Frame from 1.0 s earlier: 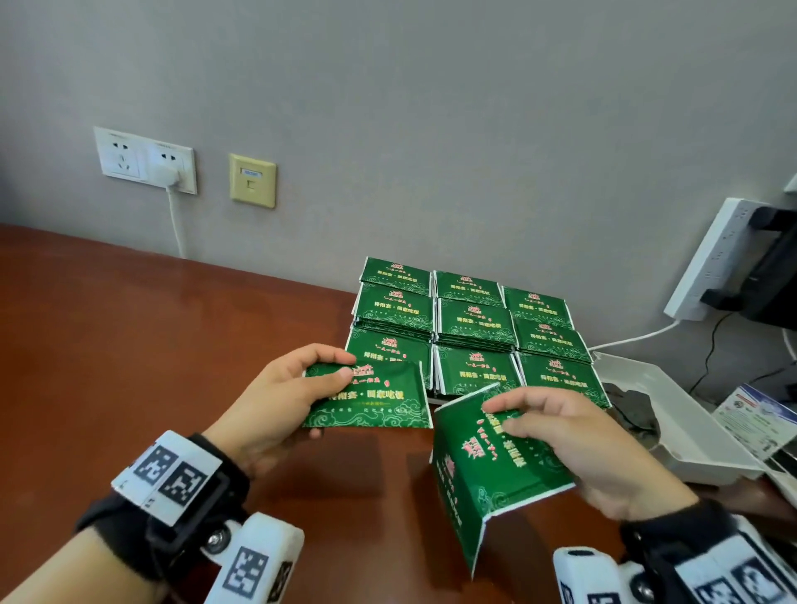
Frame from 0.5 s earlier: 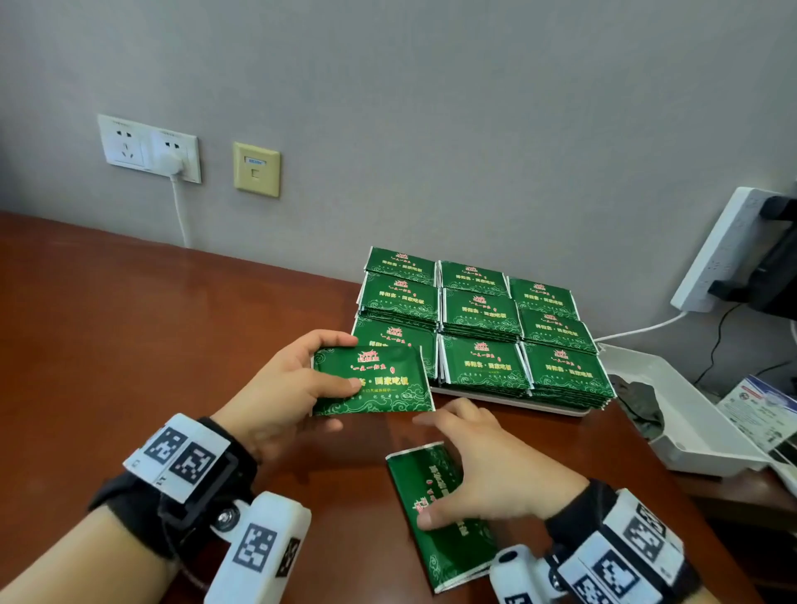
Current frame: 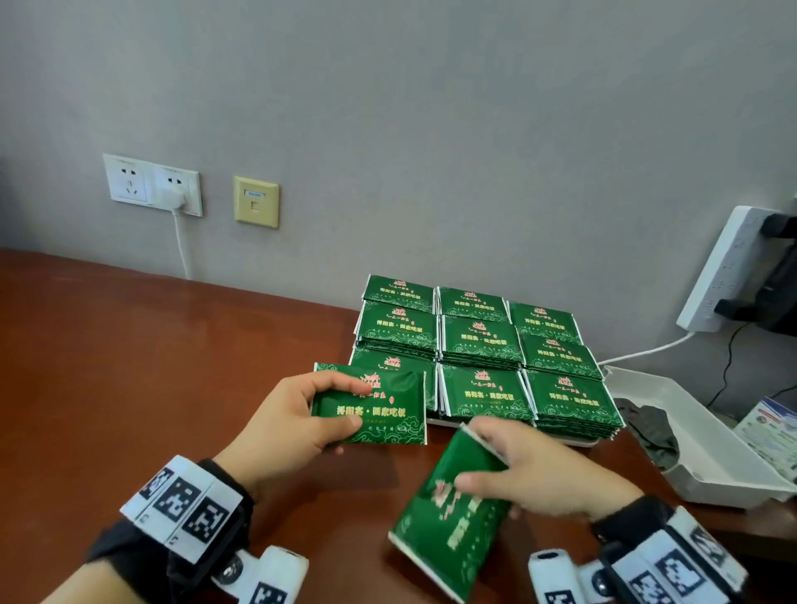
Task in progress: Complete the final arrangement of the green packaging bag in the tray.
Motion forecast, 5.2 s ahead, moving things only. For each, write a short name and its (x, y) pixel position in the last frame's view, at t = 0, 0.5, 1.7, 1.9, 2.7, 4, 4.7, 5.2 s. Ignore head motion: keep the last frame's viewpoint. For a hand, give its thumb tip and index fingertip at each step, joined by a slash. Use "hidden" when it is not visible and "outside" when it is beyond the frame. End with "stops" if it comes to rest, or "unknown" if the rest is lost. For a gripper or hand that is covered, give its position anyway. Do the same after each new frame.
green packaging bag: (370, 405) (405, 372) (399, 370) (399, 369) (402, 368) (397, 364) stops
folded green packaging bag: (453, 511) (494, 381) (480, 387) (481, 386) (482, 384) (489, 381) stops
left hand: (359, 423)/(371, 395) (413, 367)/(405, 353) (418, 402)/(418, 368) (413, 401)/(416, 366) (414, 403)/(424, 368) (468, 429)/(479, 410) (476, 428)/(498, 388) (479, 427)/(501, 385)
right hand: (453, 480)/(460, 457) (483, 397)/(504, 366) (464, 418)/(472, 374) (470, 421)/(473, 371) (469, 420)/(489, 383) (566, 434)/(574, 400) (559, 426)/(572, 392) (555, 429)/(573, 382)

